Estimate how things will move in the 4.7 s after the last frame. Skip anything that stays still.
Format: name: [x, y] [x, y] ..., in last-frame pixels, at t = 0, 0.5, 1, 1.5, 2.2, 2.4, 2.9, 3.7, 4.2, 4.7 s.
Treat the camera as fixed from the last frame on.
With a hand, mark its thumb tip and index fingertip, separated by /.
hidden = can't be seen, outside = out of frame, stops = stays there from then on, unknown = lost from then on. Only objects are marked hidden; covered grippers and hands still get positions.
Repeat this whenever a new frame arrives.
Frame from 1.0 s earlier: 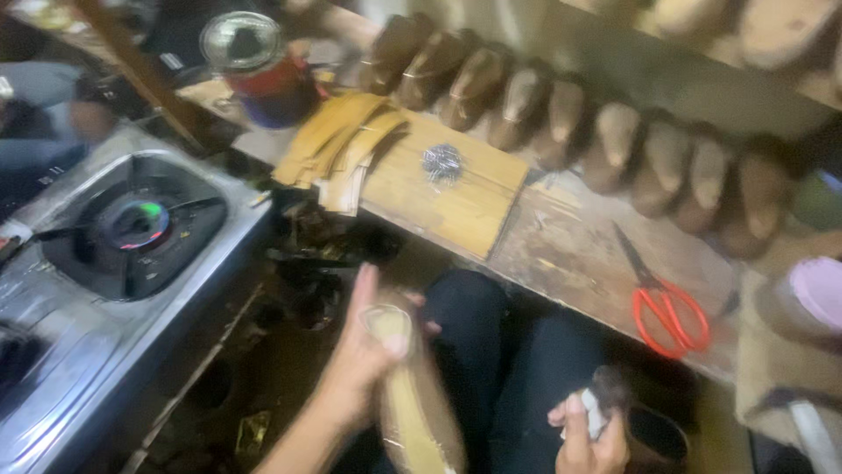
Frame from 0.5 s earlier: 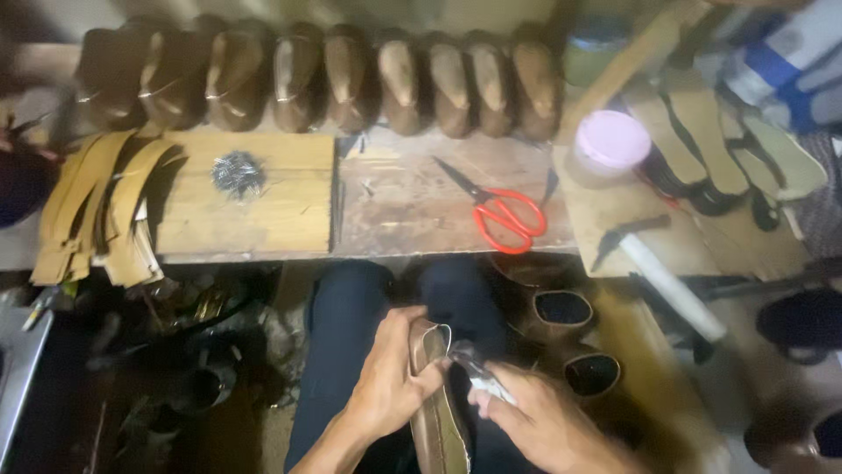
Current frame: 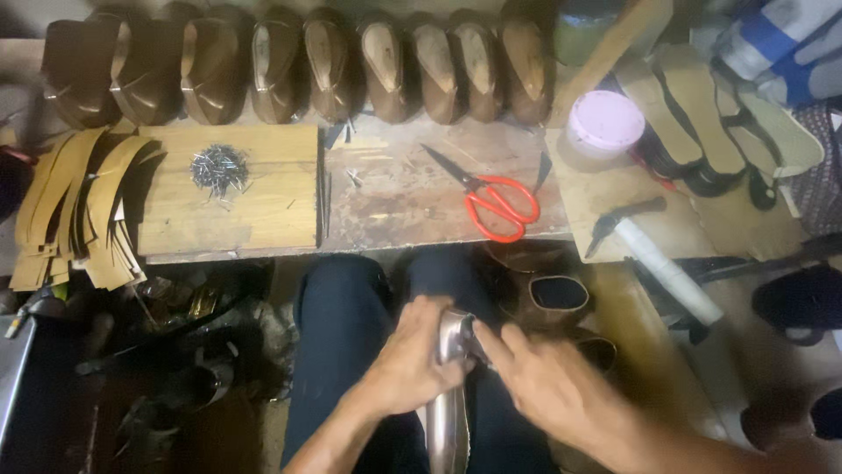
brown leather shoe on a last: [447, 402] [450, 404] [440, 399] [445, 406] [446, 414] [442, 419] [441, 415] [435, 392] [417, 385] [363, 338]
lasting pliers with white-wrapped handle: [482, 350] [491, 363] [469, 364] [477, 365] [473, 377] [479, 383] [468, 374] [462, 364] [443, 366] [399, 344]
left hand: [457, 361]/[447, 302] [457, 347]/[450, 306] [442, 335]/[442, 306] [450, 337]/[449, 312] [450, 338]/[451, 325] [438, 349]/[442, 328] [429, 327]/[445, 328] [412, 306]/[431, 317] [377, 311]/[396, 309] [346, 325]/[342, 292]
right hand: [515, 380]/[483, 323] [497, 388]/[484, 364] [469, 380]/[474, 329] [484, 386]/[482, 330] [473, 400]/[478, 341] [474, 401]/[478, 353] [472, 390]/[480, 379] [471, 387]/[478, 373] [440, 380]/[439, 372] [404, 351]/[384, 322]

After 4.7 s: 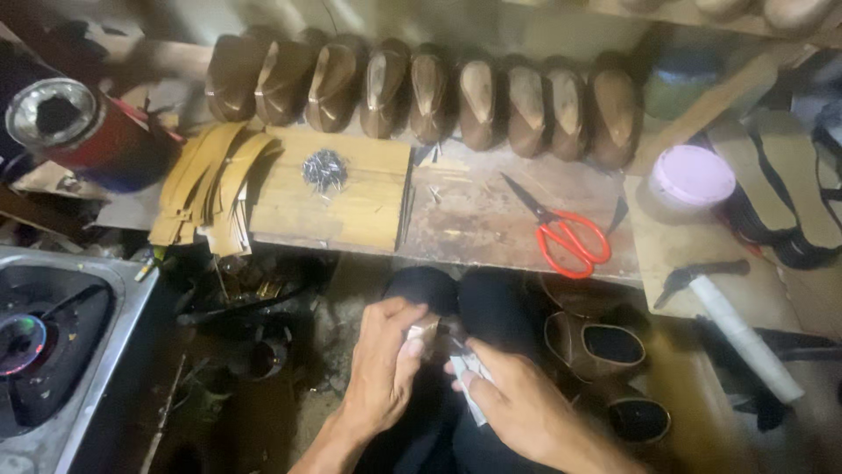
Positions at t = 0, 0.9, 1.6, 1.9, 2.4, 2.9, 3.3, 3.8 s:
brown leather shoe on a last: [432, 355] [447, 343] [443, 355] [455, 371] [438, 357] [437, 363] stops
lasting pliers with white-wrapped handle: [462, 369] [441, 368] [432, 387] [449, 406] [430, 393] [422, 408] [431, 414] [431, 415]
left hand: [418, 340]/[419, 308] [422, 339]/[425, 314] [421, 354]/[424, 339] [430, 377]/[438, 353] [398, 370]/[407, 346] [403, 370]/[410, 353] [408, 389]/[416, 361] [406, 379]/[414, 347]
right hand: [467, 376]/[450, 345] [442, 381]/[445, 347] [434, 410]/[437, 376] [453, 435]/[451, 415] [447, 423]/[437, 366] [432, 431]/[431, 378] [439, 449]/[434, 404] [426, 437]/[427, 400]

